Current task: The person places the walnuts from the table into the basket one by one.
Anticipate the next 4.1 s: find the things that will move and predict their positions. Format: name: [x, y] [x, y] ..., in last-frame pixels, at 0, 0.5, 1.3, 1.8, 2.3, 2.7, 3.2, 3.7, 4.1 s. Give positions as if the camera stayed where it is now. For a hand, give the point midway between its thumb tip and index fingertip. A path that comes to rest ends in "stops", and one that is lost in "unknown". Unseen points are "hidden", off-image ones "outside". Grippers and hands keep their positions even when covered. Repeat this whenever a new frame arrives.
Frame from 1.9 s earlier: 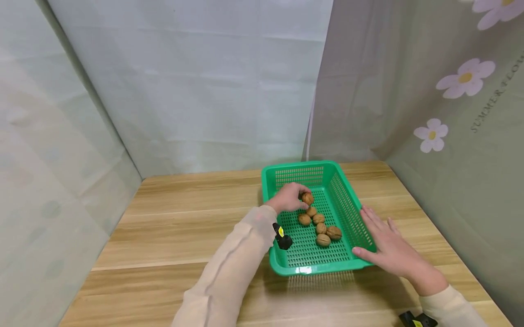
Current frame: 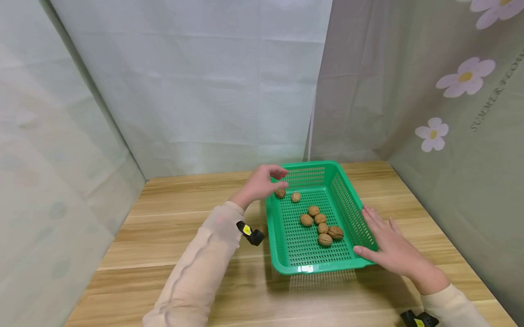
light brown walnut: [262, 231] [262, 231] [262, 231] [263, 230] [261, 227] [257, 217] [261, 197] [285, 176] [305, 175]
left hand: [280, 179] [251, 197] [255, 229] [256, 232] [255, 230] [252, 219] [256, 198] [279, 178] [298, 176]

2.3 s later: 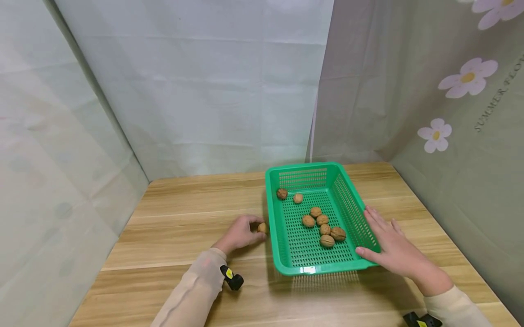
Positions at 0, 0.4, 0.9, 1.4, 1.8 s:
light brown walnut: [263, 228] [259, 218] [263, 198] [287, 177] [306, 176]
left hand: [257, 231] [254, 220] [258, 199] [281, 179] [300, 177]

